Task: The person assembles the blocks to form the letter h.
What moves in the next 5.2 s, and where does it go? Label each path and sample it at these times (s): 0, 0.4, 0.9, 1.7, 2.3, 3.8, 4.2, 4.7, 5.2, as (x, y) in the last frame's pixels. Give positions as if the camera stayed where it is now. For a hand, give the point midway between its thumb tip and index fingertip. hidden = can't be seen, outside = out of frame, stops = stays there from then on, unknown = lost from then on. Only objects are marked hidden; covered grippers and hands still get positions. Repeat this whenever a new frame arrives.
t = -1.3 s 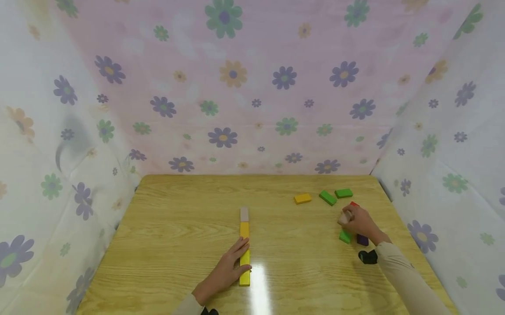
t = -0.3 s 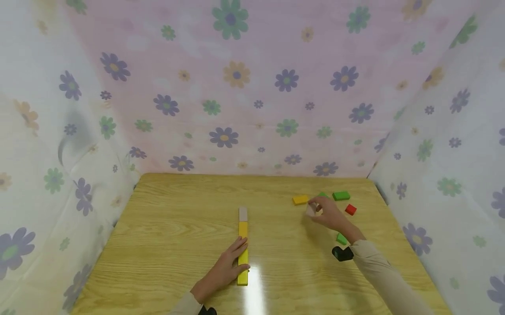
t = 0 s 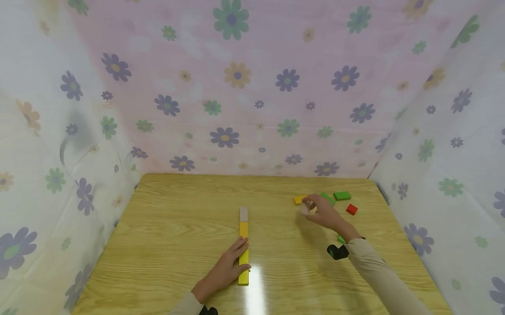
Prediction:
plain wooden block: (305, 208) (294, 205) (281, 202) (269, 200) (257, 197) (243, 202) stops
right hand: (308, 209) (296, 206) (283, 203) (271, 200) (260, 198) (245, 203) (254, 199) (276, 195) (294, 192)

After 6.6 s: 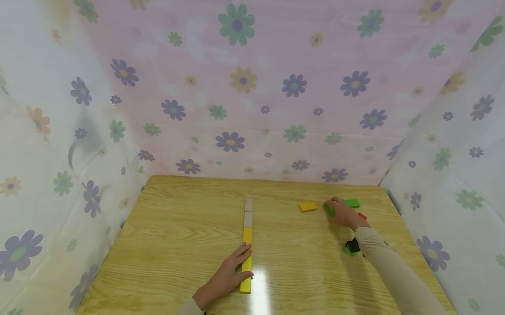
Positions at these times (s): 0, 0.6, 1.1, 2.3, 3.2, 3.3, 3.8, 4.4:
long green block: (330, 209) (333, 210) (331, 213) (304, 244) (292, 268) (291, 269) (288, 276) (285, 281)
right hand: (333, 212) (337, 212) (335, 215) (307, 248) (293, 271) (293, 273) (290, 280) (286, 286)

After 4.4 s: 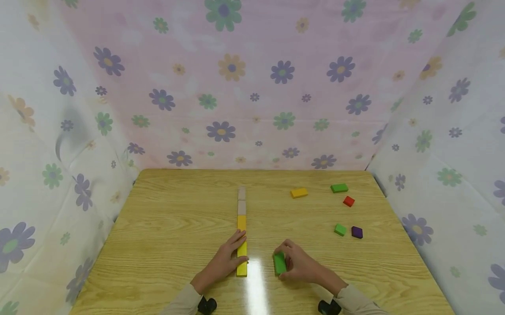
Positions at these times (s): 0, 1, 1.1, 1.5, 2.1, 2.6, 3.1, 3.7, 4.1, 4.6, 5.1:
right hand: (281, 268) (280, 268) (280, 268) (280, 268) (279, 268) (280, 267) (296, 245) (315, 213) (327, 200) (336, 192) (340, 188)

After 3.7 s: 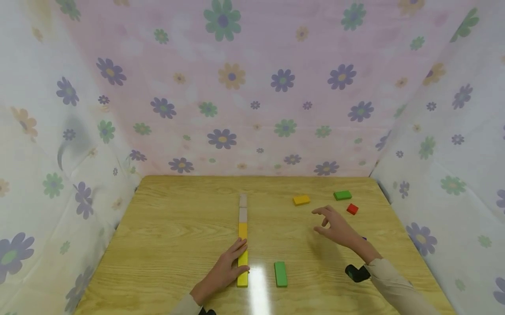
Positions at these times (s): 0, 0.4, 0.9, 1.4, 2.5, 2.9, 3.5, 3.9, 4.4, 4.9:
long green block: (342, 195) (342, 195) (342, 195) (340, 195) (336, 201) (324, 210) (307, 220) (299, 227) (290, 235) (283, 242)
right hand: (317, 221) (329, 208) (338, 199) (343, 195) (338, 202) (327, 211) (309, 222) (301, 231) (292, 239) (286, 248)

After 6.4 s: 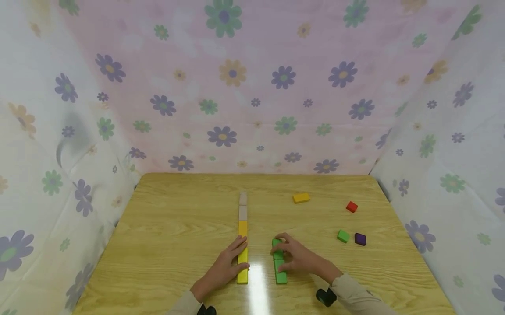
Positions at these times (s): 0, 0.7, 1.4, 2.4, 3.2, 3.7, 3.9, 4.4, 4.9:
yellow-orange block: (301, 198) (301, 198) (301, 198) (301, 198) (300, 200) (296, 203) (292, 205) (280, 210) (270, 216)
right hand: (278, 264) (279, 263) (298, 217) (309, 198) (306, 203) (303, 205) (299, 207) (286, 212) (277, 218)

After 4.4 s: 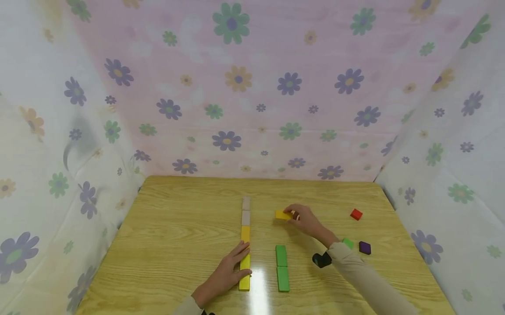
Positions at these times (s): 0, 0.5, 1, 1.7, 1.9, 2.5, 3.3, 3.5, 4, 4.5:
yellow-orange block: (283, 215) (274, 221) (265, 227) (258, 230) stops
right hand: (290, 218) (281, 224) (271, 229) (264, 233) (264, 233) (269, 230) (293, 226) (299, 227) (319, 231) (337, 236)

